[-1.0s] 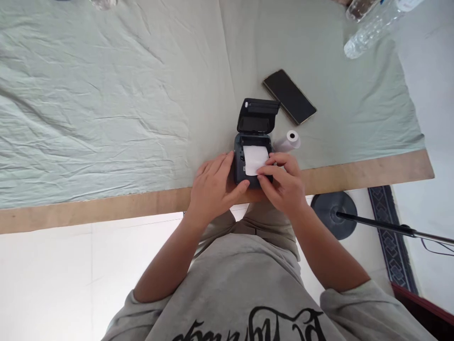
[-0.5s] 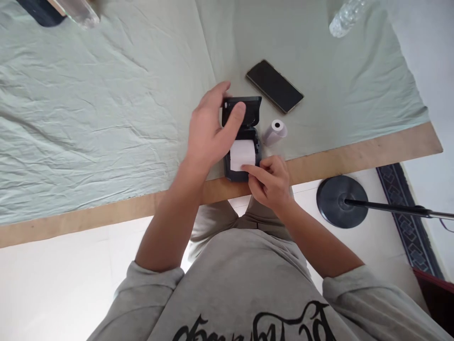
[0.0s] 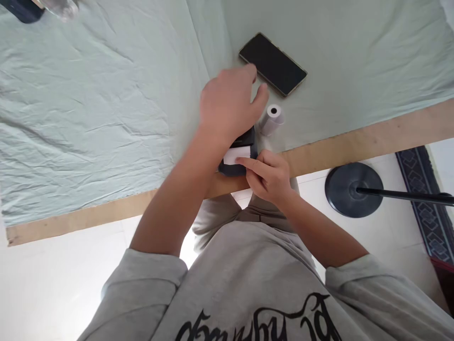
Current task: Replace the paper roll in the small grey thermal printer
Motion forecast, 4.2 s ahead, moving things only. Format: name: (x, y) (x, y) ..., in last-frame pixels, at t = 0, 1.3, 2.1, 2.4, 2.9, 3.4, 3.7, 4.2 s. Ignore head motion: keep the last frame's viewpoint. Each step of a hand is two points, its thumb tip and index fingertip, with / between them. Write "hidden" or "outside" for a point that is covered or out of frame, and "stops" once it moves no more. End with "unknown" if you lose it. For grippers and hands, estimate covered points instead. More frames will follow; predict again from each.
left hand: (262, 90)/(256, 103) (265, 104)/(251, 121) (263, 103)/(254, 121) (265, 102)/(256, 120) (263, 104)/(256, 118) (263, 105)/(254, 117) (234, 73)/(245, 89) (251, 175)/(216, 136)
right hand: (253, 165)/(238, 162) (259, 152)/(260, 156) (261, 154)/(263, 160) (265, 154)/(267, 161) (268, 152)/(273, 161) (266, 151)/(270, 162) (265, 151)/(269, 163) (257, 154)/(259, 162)

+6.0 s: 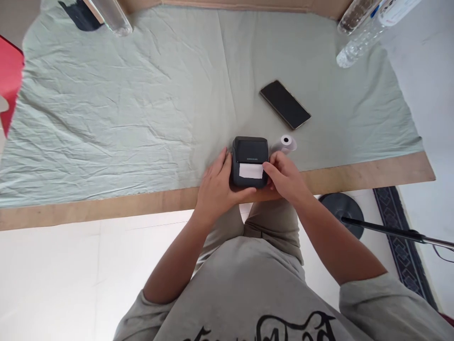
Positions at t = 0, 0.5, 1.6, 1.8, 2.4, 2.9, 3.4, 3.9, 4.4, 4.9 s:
thin paper roll with wide black core: (251, 170) (251, 170) (320, 139) (309, 137) (312, 139) stops
white paper roll with narrow core: (284, 144) (284, 144) (284, 144) (284, 144) (278, 143) (280, 154) (285, 152) (280, 152) (260, 145) (250, 153)
left hand: (253, 186)/(231, 150) (245, 178)/(233, 154) (240, 174)/(232, 155) (240, 174)/(231, 155) (240, 174)/(232, 154) (237, 173)/(233, 154) stops
right hand: (261, 163)/(272, 167) (263, 141)/(273, 138) (303, 143)/(313, 137) (300, 146)/(313, 131) (276, 152)/(273, 134) (271, 158)/(274, 148) (276, 156)/(279, 139) (276, 157)/(286, 139) (259, 152)/(263, 147) (252, 158)/(249, 162)

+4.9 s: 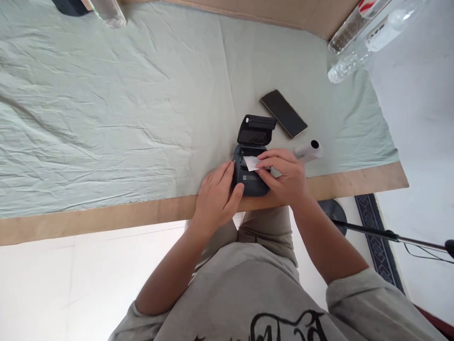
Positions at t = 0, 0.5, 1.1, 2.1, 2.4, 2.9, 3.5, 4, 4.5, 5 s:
small grey thermal printer: (252, 167) (259, 166) (257, 173) (260, 172) (253, 170) stops
white paper roll with narrow core: (254, 163) (257, 169) (258, 179) (257, 177) (257, 177) (257, 177) (257, 177) (257, 177) (253, 165) (299, 163)
left hand: (241, 184)/(234, 165) (261, 120)/(262, 107) (275, 124)/(266, 142) (244, 156)/(245, 160) (249, 189)/(232, 158) (250, 200)/(233, 162) (250, 199)/(236, 162) (252, 192)/(234, 161) stops
right hand: (256, 168)/(253, 171) (257, 184)/(250, 185) (256, 184)/(249, 186) (269, 174)/(272, 182) (273, 169)/(273, 158) (269, 166)/(267, 150) (266, 173)/(270, 150) (272, 144)/(274, 140) (257, 162)/(249, 154) (304, 155)/(297, 153)

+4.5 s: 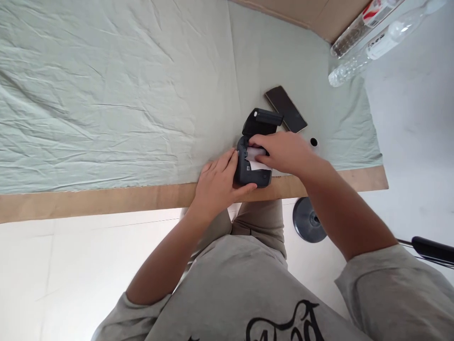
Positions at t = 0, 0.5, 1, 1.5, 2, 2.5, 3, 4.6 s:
small grey thermal printer: (255, 159) (255, 159) (255, 155) (253, 158) (254, 157) (253, 159) (257, 145) (259, 159)
thin paper roll with wide black core: (313, 144) (313, 144) (313, 144) (307, 145) (300, 145) (282, 152) (264, 162) (263, 167)
white paper roll with narrow core: (257, 155) (303, 154) (284, 143) (285, 147) stops
left hand: (252, 183)/(236, 152) (253, 184)/(236, 153) (249, 182)/(235, 151) (249, 181)/(233, 152) (249, 180)/(235, 151) (249, 181)/(235, 152) (268, 165)/(268, 156) (287, 108)/(276, 125)
right hand: (259, 153)/(251, 145) (307, 147)/(299, 146) (273, 152)/(279, 140) (299, 143)/(312, 133) (292, 149)/(296, 138) (285, 153)/(286, 141) (263, 169)/(271, 167) (261, 173)/(255, 175)

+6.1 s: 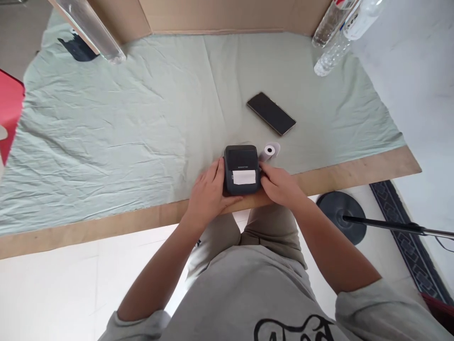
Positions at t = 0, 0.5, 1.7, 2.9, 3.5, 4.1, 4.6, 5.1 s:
thin paper roll with wide black core: (244, 177) (244, 177) (241, 176) (294, 147) stops
white paper roll with narrow core: (268, 152) (268, 152) (268, 152) (268, 152) (269, 157) (244, 165) (241, 173) (245, 178)
left hand: (241, 197)/(226, 157) (243, 208)/(227, 170) (242, 196)/(226, 170) (241, 202)/(226, 171) (230, 191)/(227, 171) (230, 191)/(227, 170) (228, 186)/(226, 169) (241, 184)/(229, 162)
right hand: (262, 176)/(251, 166) (266, 178)/(258, 165) (253, 167)/(248, 168) (290, 153)/(304, 131) (262, 160)/(262, 150) (244, 167)/(240, 160) (245, 175)/(245, 179) (260, 168)/(262, 145)

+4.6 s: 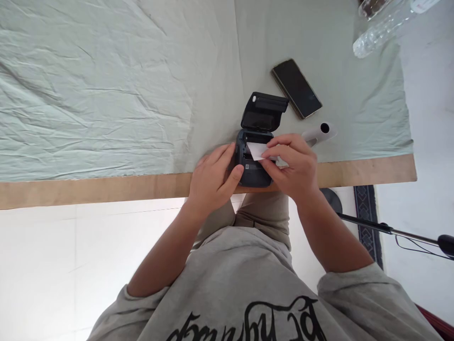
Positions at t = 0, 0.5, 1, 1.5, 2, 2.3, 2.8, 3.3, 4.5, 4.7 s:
white paper roll with narrow core: (258, 151) (259, 158) (259, 167) (259, 167) (260, 166) (261, 167) (261, 167) (261, 167) (262, 147) (319, 127)
left hand: (242, 163)/(236, 145) (252, 164)/(241, 137) (250, 168)/(238, 135) (251, 169)/(251, 149) (253, 167)/(244, 142) (258, 188)/(237, 144) (255, 188)/(237, 144) (254, 175)/(232, 143) (246, 173)/(237, 148) (247, 172)/(234, 146)
right hand: (262, 154)/(258, 159) (280, 149)/(291, 121) (279, 146)/(282, 131) (263, 152)/(264, 131) (266, 152)/(264, 131) (275, 149)/(268, 130) (270, 148)/(270, 128) (268, 159)/(273, 131) (257, 154)/(256, 137) (310, 130)/(304, 114)

